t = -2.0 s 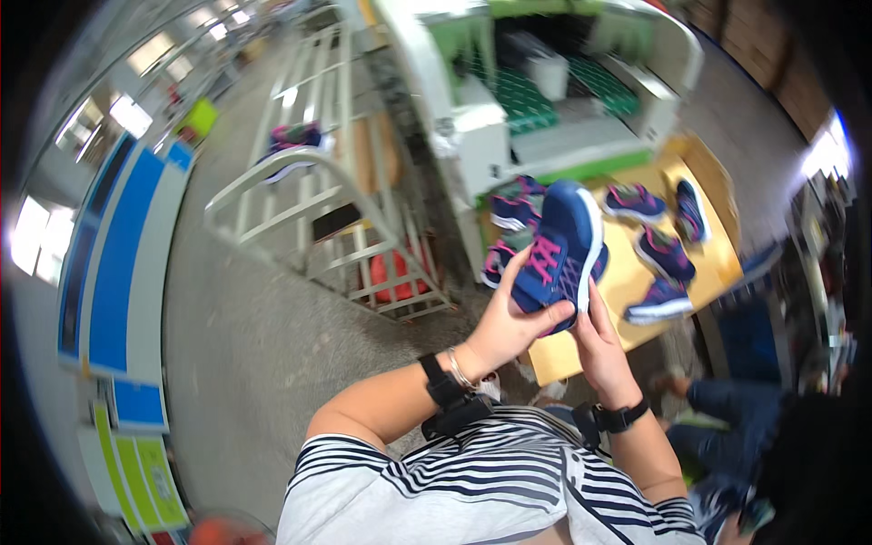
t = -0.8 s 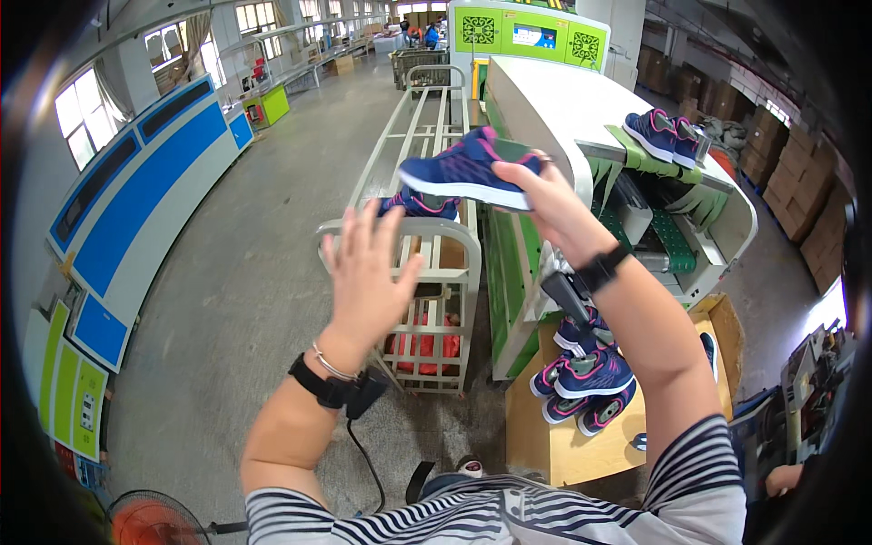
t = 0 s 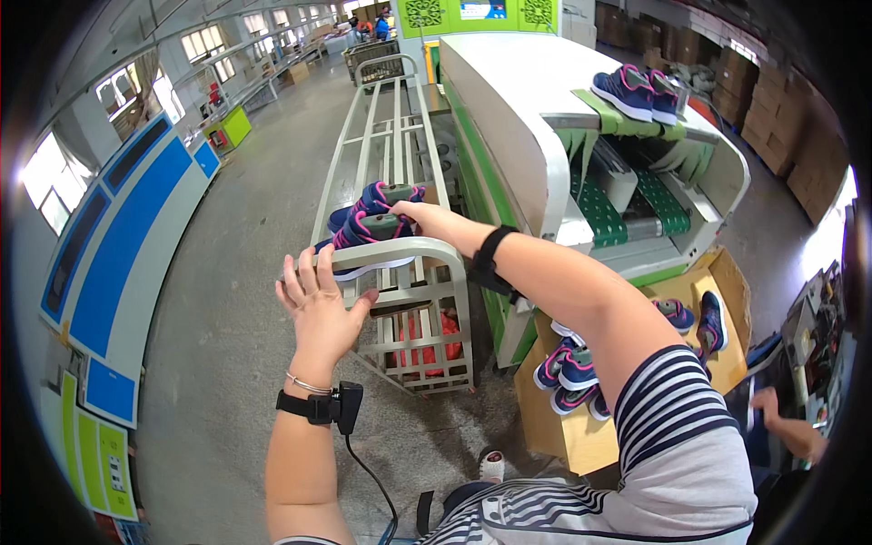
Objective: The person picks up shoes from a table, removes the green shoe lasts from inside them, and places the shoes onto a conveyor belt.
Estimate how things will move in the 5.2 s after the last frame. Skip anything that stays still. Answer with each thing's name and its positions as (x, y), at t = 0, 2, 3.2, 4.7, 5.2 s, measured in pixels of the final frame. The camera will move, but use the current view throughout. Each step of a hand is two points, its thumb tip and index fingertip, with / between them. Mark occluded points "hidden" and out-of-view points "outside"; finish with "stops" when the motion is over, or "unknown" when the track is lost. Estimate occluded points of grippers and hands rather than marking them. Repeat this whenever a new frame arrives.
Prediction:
navy sneaker with pink laces: hidden (641, 433) (598, 165) hidden hidden
navy sneaker with pink laces: (689, 362) (689, 362) (689, 362) (665, 391) (656, 401)
navy sneaker with pink laces: (711, 323) (711, 323) (711, 323) (694, 396) (682, 396)
left hand: (367, 296)/(327, 248) (593, 449)/(598, 431) (587, 166)/(561, 149) (662, 427)/(654, 390) (612, 372)/(616, 356)
right hand: (399, 232)/(394, 225) (627, 380)/(618, 345) (654, 197)/(645, 183) (681, 417)/(700, 401) (671, 419)/(691, 404)

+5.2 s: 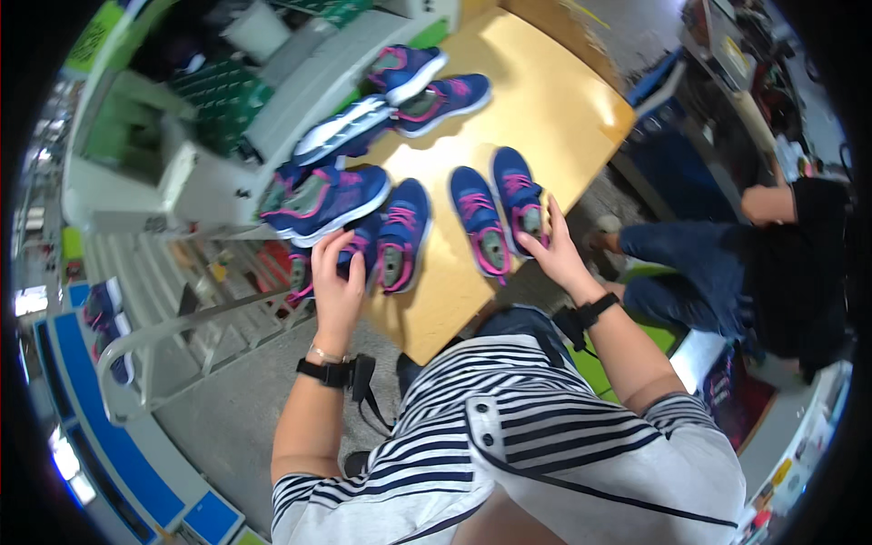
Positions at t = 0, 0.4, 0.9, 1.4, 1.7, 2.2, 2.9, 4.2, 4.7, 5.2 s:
navy sneaker with pink laces: (480, 221) (480, 221) (480, 221) (480, 221) (480, 221) (480, 221) (480, 221) (576, 248) (425, 29) outside
navy sneaker with pink laces: (519, 199) (520, 196) (520, 196) (519, 194) (520, 193) (549, 162) outside hidden hidden hidden
navy sneaker with pink laces: (444, 104) (444, 104) (444, 104) (442, 107) (451, 121) (427, 154) (192, 60) hidden hidden hidden
navy sneaker with pink laces: hidden hidden (472, 49) (472, 49) (472, 49) (472, 49) hidden (480, 77) (217, 86) (201, 51)
left hand: (354, 253)/(345, 232) (301, 177)/(283, 165) (343, 72)/(335, 72) (426, 119)/(390, 110) (460, 135)/(408, 125) (392, 151)/(413, 158) (202, 63)/(196, 58) (484, 101)/(456, 67) (215, 112)/(223, 96) (216, 74)/(198, 60)
right hand: (521, 236)/(549, 196) (520, 239)/(548, 202) (517, 243)/(547, 204) (516, 248)/(544, 211) (515, 244)/(546, 209) (573, 194)/(570, 174) outside (595, 276)/(603, 251) (464, 35)/(464, 5) outside

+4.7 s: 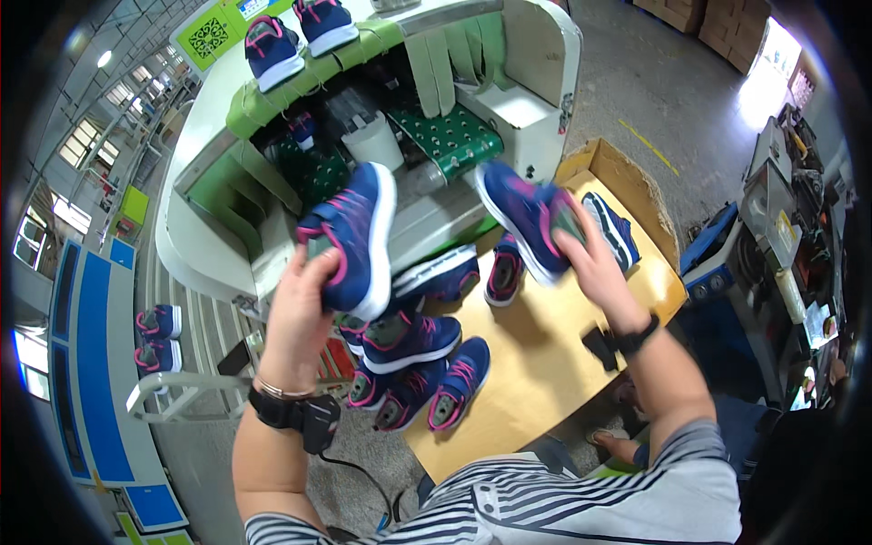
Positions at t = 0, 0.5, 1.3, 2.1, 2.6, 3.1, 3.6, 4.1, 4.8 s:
navy sneaker with pink laces: (529, 218) (421, 101) hidden hidden hidden hidden hidden hidden hidden
navy sneaker with pink laces: (505, 268) (505, 268) (525, 320) (525, 388) (525, 388) (525, 388) (525, 388) (524, 389) (559, 481)
navy sneaker with pink laces: (347, 238) (325, 160) hidden hidden hidden hidden hidden hidden hidden
navy sneaker with pink laces: (610, 232) (610, 232) (584, 327) (565, 384) (564, 385) (580, 343) (408, 97) (405, 99) hidden
navy sneaker with pink laces: hidden hidden hidden (488, 282) (497, 276) (475, 306) (300, 145) (303, 168) (303, 168)
navy sneaker with pink laces: (436, 277) (436, 277) (436, 277) (436, 277) (436, 277) (436, 277) (436, 277) (436, 277) (485, 405)
left hand: (336, 251)/(343, 230) (334, 189)/(320, 165) (528, 342)/(511, 305) (437, 331)/(434, 314) (473, 277)/(440, 239) (457, 313)/(461, 293) (329, 157)/(292, 156) (413, 288)/(403, 274) (467, 380)/(469, 360)
right hand: (560, 237)/(566, 199) (496, 158)/(500, 139) (576, 365)/(603, 341) (544, 422)/(586, 392) (540, 428)/(584, 395) (590, 367)/(605, 344) (410, 106)/(423, 91) (525, 429)/(543, 387) (505, 461)/(534, 419)

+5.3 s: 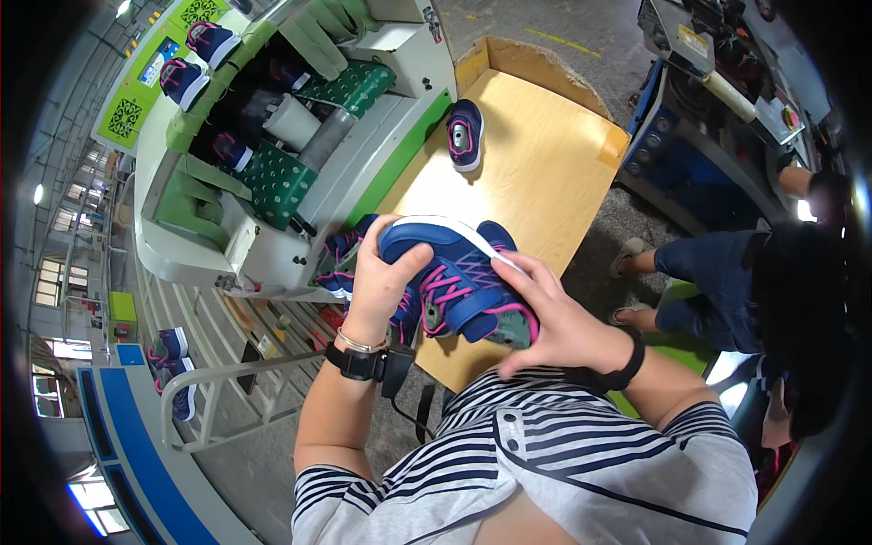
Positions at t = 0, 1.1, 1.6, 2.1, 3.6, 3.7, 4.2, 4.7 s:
navy sneaker with pink laces: (456, 277) (468, 338) (473, 347) (474, 354) (553, 221) (553, 223) (552, 224) (512, 266)
navy sneaker with pink laces: hidden hidden hidden hidden (458, 221) (458, 221) (453, 215) (417, 232)
left hand: (428, 243)/(416, 223) (463, 282)/(456, 273) (464, 296)/(454, 282) (470, 307)/(461, 287) (467, 142)/(438, 122) (465, 153)/(441, 126) (448, 245)/(461, 215) (359, 195)/(397, 199)
right hand: (506, 342)/(494, 268) (487, 290)/(502, 293) (490, 298)/(506, 303) (491, 307)/(506, 312) (547, 259)/(571, 224) (548, 261)/(571, 225) (548, 256)/(571, 221) (525, 280)/(540, 262)

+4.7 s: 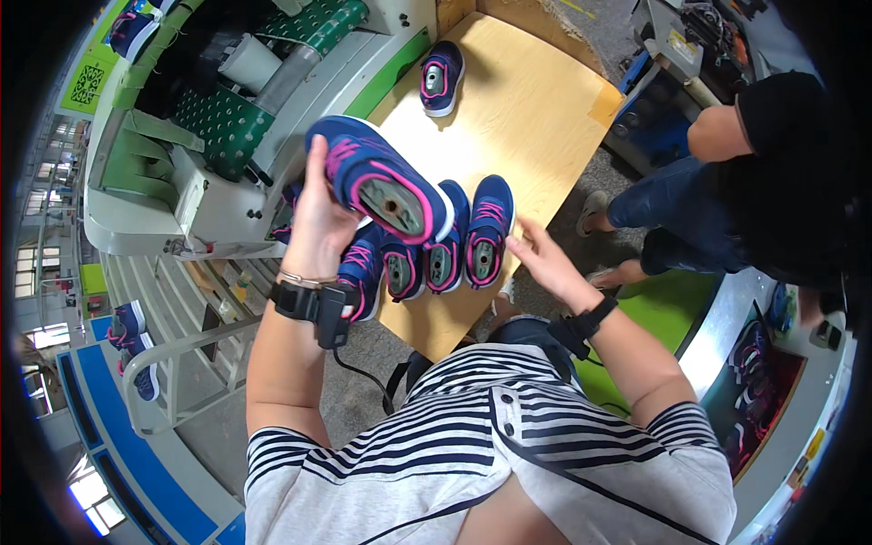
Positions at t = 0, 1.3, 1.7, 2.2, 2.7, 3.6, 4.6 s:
navy sneaker with pink laces: (440, 76) (495, 77) (436, 80) (196, 101) (193, 88) hidden hidden
navy sneaker with pink laces: (381, 180) (539, 151) (539, 143) (258, 9) (254, 11) hidden hidden
navy sneaker with pink laces: hidden (417, 92) (417, 92) (417, 92) (426, 88) (431, 254) (539, 185)
navy sneaker with pink laces: hidden hidden hidden hidden hidden (468, 86) (419, 99)
left hand: (316, 138)/(359, 143) (503, 104)/(465, 78) (430, 95)/(427, 80) (204, 89)/(175, 111) (333, 251)/(333, 225) (399, 260)/(425, 254) (401, 121)/(374, 118)
right hand: (502, 238)/(518, 217) (539, 193)/(564, 163) (548, 171)/(566, 144) (275, 12)/outside (425, 85)/(401, 66) (468, 257)/(454, 204) (536, 214)/(563, 181)

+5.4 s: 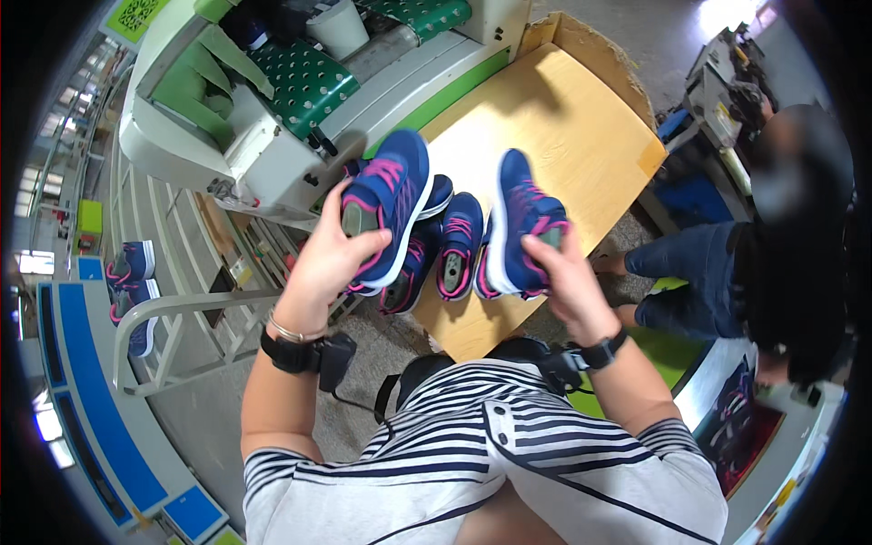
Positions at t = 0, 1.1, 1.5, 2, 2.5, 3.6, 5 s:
navy sneaker with pink laces: hidden (644, 503) (644, 503) (643, 501) (600, 430) (528, 362) (519, 376)
left hand: (394, 232)/(361, 180) (391, 253)/(360, 201) (415, 253)/(380, 204) (467, 325)/(457, 290) (572, 394)/(571, 378) (519, 352)/(523, 347) (517, 357)/(518, 341)
right hand: (528, 237)/(546, 211) (540, 427)/(542, 425) (604, 493)/(602, 493) (647, 493)/(623, 507) (583, 447)/(600, 418) (528, 412)/(547, 376) (536, 407)/(549, 371)

